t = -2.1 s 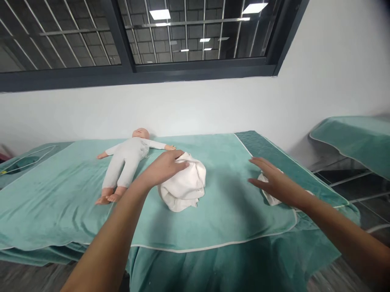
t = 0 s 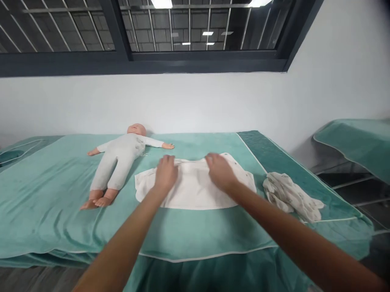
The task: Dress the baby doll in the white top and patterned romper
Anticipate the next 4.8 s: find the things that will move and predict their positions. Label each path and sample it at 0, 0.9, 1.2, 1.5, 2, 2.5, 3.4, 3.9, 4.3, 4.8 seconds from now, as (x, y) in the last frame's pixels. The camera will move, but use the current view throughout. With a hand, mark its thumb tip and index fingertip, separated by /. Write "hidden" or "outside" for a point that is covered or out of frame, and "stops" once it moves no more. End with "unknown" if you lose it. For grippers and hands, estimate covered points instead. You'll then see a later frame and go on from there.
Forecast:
white baby top: (194, 183) (195, 170) stops
left hand: (175, 164)/(175, 158) (185, 155)/(179, 149) (185, 152)/(179, 149) (185, 152)/(179, 149) (186, 155)/(180, 152) (186, 155)/(180, 152) (185, 167)/(180, 160) (184, 169)/(180, 161) (177, 162)/(173, 155) (177, 161)/(174, 155)
right hand: (215, 165)/(208, 158) (202, 155)/(206, 145) (201, 152)/(206, 145) (201, 153)/(205, 147) (207, 154)/(204, 149) (194, 156)/(198, 149) (199, 165)/(205, 157) (198, 175)/(201, 165) (199, 184)/(196, 174) (239, 161)/(243, 163)

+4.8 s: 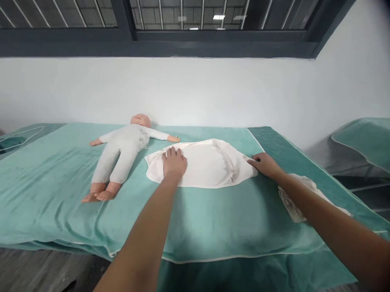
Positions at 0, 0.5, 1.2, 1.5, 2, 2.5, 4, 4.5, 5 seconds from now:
left hand: (182, 156)/(179, 150) (182, 156)/(180, 150) (182, 156)/(180, 150) (182, 156)/(180, 151) (181, 157)/(180, 152) (183, 160)/(179, 153) (185, 162)/(191, 157) (178, 163)/(181, 154) (120, 142)/(114, 139)
right hand: (250, 159)/(254, 162) (255, 150)/(257, 143) (220, 155)/(218, 148) (200, 155)/(204, 148) (207, 156)/(216, 150) (209, 165)/(217, 157) (213, 190)/(215, 176) (203, 186)/(205, 170) (152, 135)/(159, 133)

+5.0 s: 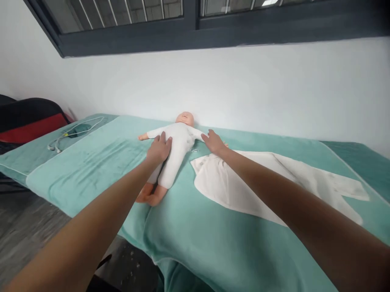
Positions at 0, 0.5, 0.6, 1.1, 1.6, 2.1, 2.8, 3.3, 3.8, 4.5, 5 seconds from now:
white baby top: (271, 180) (271, 180) (271, 180) (271, 180) (271, 180) (227, 180) (243, 186) (250, 189) (243, 188) stops
baby doll: (176, 143) (179, 144) (187, 142) (327, 183) (301, 184) (292, 186) (297, 185) (290, 184) (289, 184) (291, 183) (292, 184)
left hand: (170, 139)/(164, 134) (172, 133)/(176, 141) (181, 130)/(184, 136) (312, 171)/(277, 156) (270, 164)/(262, 164) (251, 169)/(254, 171) (214, 161)/(216, 160) (233, 166)/(237, 166) (232, 165)/(225, 155) (230, 161)/(231, 164) (241, 167)/(240, 168)
right hand: (203, 134)/(208, 132) (186, 120)/(193, 122) (193, 116)/(201, 118) unknown

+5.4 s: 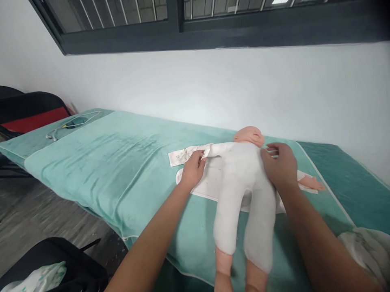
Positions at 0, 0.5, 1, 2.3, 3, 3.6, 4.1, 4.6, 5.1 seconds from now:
white baby top: (208, 176) (211, 175) (264, 189) (227, 156) (237, 171) (259, 177) (266, 186) (256, 181) (275, 174)
baby doll: (246, 174) (243, 172) (230, 168) (230, 169) (228, 168) (228, 168) (222, 168) (221, 168) (215, 168)
left hand: (205, 159)/(207, 156) (211, 151)/(211, 154) (220, 134)/(219, 137) (219, 172)/(221, 170) (237, 150)/(228, 146) (253, 140)/(250, 140) (262, 163)/(270, 156) (261, 151)/(268, 153) (248, 154)/(251, 153)
right hand: (262, 151)/(265, 147) (269, 159)/(271, 157) (258, 160)/(258, 151) (254, 162)/(251, 153) (255, 161)/(252, 155) (255, 161)/(256, 162) (256, 166)/(254, 163) (274, 165)/(281, 167) (338, 153)/(341, 169)

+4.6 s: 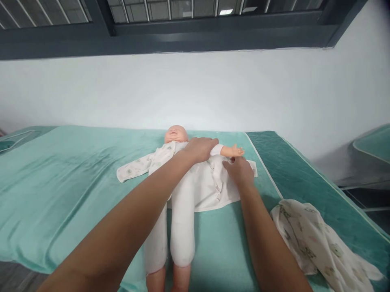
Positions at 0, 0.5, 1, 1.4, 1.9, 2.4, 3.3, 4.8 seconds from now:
white baby top: (206, 182) (209, 176) (191, 176) (178, 173) (175, 174) (177, 174) (183, 173) (178, 174)
left hand: (207, 153)/(213, 153) (198, 157)/(202, 155) (205, 152)/(208, 150) (173, 142)/(174, 143) (173, 150)/(170, 155) (136, 180)/(135, 174) (125, 176)/(129, 160) (115, 177)/(119, 162)
right hand: (224, 162)/(229, 163) (257, 146)/(263, 159) (196, 180)/(194, 170) (197, 175)/(191, 170) (181, 195)/(177, 177) (208, 204)/(208, 193) (237, 160)/(239, 156) (175, 142)/(178, 148)

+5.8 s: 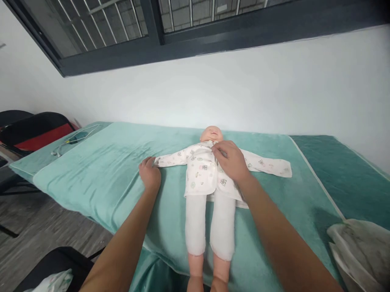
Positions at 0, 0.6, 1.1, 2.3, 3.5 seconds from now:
white baby top: (211, 170) (214, 168) (220, 160) stops
baby doll: (211, 178) (213, 177) (219, 168) stops
left hand: (153, 167)/(156, 158) (190, 164)/(198, 167) (201, 151)/(211, 153) (194, 151)/(202, 148) (198, 174)/(201, 167)
right hand: (214, 150)/(211, 154) (236, 159)/(243, 173) (242, 156)/(240, 158) (246, 159)/(247, 157) (239, 186)/(243, 177)

